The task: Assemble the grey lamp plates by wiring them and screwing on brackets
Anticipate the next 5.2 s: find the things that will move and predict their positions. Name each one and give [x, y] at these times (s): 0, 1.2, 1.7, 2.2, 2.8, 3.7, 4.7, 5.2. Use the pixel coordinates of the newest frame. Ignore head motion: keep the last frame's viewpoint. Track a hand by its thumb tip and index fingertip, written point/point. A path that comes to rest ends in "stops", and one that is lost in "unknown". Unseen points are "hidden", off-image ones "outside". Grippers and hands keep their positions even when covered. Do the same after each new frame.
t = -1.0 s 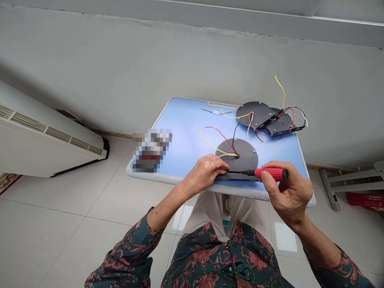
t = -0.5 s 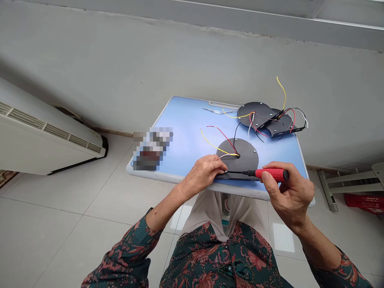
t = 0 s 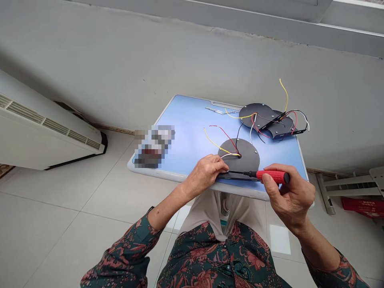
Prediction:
red-handled screwdriver: [259, 174] [252, 166] [241, 150] [239, 154] [235, 157] [236, 154] [239, 156] [241, 156]
left hand: [224, 167]/[228, 171] [220, 161]/[227, 162] [233, 162]/[232, 165] [226, 171]/[228, 167] [234, 163]/[232, 167] [219, 174]/[222, 177] [222, 175]/[225, 179] [225, 175]/[228, 177]
right hand: [264, 172]/[267, 173] [248, 164]/[256, 167] [234, 148]/[237, 144] [232, 148]/[249, 154] [232, 150]/[236, 147] [227, 147]/[247, 154] [237, 154]/[247, 157] [243, 153]/[250, 155]

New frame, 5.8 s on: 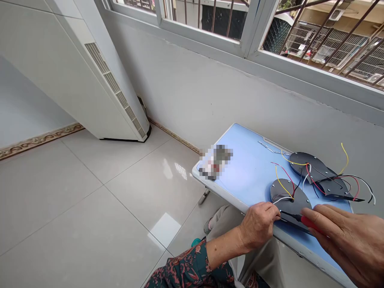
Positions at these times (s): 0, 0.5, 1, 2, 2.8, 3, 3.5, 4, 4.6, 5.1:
red-handled screwdriver: [312, 208] [311, 209] [307, 210] [312, 207] [307, 216] [306, 218] outside outside [334, 229] [341, 252]
grey lamp plate with wires: [291, 202] [294, 206] [292, 205] [294, 209] [293, 208] [294, 211] [300, 215] [292, 212] [297, 212] [299, 229]
left hand: [277, 216]/[280, 220] [274, 214]/[279, 220] [276, 213]/[281, 220] [274, 212]/[278, 220] [275, 214]/[277, 223] [275, 216]/[278, 225] [276, 219]/[277, 223] [273, 198]/[270, 190] [277, 209]/[276, 200] [301, 236]/[275, 208]

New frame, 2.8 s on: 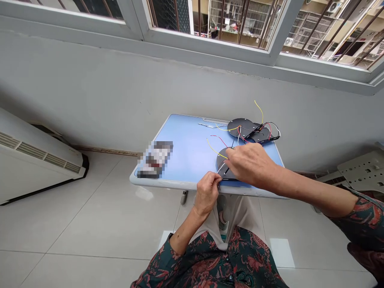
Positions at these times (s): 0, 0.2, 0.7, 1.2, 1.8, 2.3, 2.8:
red-handled screwdriver: [230, 166] [232, 168] [290, 158] [287, 164] [261, 164] [260, 178] [266, 163]
grey lamp plate with wires: [231, 165] [232, 166] [236, 167] [234, 167] [237, 166] [232, 178] [207, 145]
left hand: [217, 176]/[221, 182] [218, 178]/[221, 183] [218, 179]/[221, 181] [215, 165]/[214, 160] [223, 172]/[222, 165] [227, 182]/[216, 171] [207, 148]/[198, 140]
right hand: [229, 159]/[233, 160] [231, 158]/[234, 160] [293, 159]/[284, 160] [290, 166]/[279, 166] [259, 167]/[257, 173] [259, 180]/[253, 184] [267, 165]/[266, 169]

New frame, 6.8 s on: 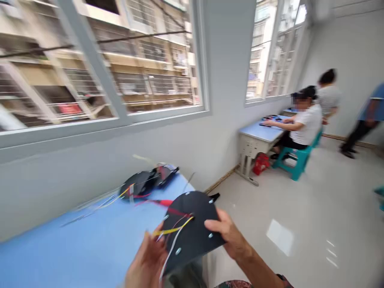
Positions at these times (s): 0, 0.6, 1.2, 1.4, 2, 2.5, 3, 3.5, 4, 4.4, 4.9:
red-handled screwdriver: [160, 202] [160, 202] [160, 202] [160, 202] [160, 202] [163, 202] [178, 205] [182, 200] [180, 201] [173, 204] [170, 192]
grey lamp plate with wires: [191, 226] [190, 221] [193, 222] [193, 222] [119, 238] [103, 245] [117, 239] [121, 240] [125, 239] [127, 240] [85, 229]
right hand: [204, 225]/[197, 212] [200, 217]/[196, 202] [203, 215]/[199, 204] [204, 214]/[198, 206] [178, 212]/[177, 208] [161, 205]/[164, 205] [177, 205]/[181, 208] [179, 201]/[183, 200] [179, 202]/[182, 201] [175, 206]/[173, 205] [172, 172]/[174, 175]

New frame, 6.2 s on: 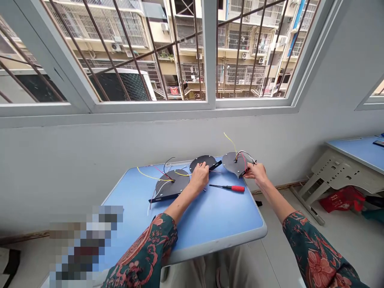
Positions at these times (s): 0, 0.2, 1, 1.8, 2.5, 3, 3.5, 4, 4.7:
grey lamp plate with wires: [235, 164] [247, 168] [217, 226] [216, 216] [210, 222] stops
left hand: [205, 174]/[209, 173] [207, 174]/[211, 174] [202, 216]/[208, 209] [211, 204]/[213, 206] [214, 207]/[215, 204] [209, 211]/[213, 208] [207, 210]/[212, 207] stops
right hand: [244, 163]/[244, 167] [258, 171]/[258, 172] [233, 217]/[235, 216] [217, 232]/[210, 231] [213, 204]/[218, 202] [217, 200]/[215, 202] [219, 204]/[214, 204] [219, 201]/[215, 203] [219, 201]/[215, 203]

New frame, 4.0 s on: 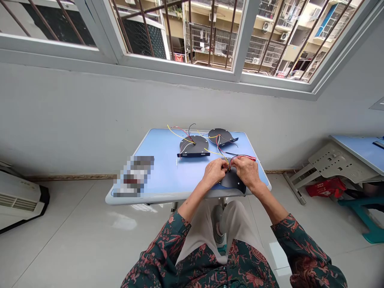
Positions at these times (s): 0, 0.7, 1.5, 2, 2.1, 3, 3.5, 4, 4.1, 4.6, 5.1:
right hand: [236, 163]/[232, 165] [236, 163]/[231, 165] [232, 163]/[229, 164] [228, 161]/[224, 162] [228, 162]/[224, 163] [230, 164]/[225, 166] [229, 163]/[225, 166] [234, 160]/[233, 165] [233, 162]/[232, 165] [231, 162]/[229, 164] [235, 156]/[234, 159]

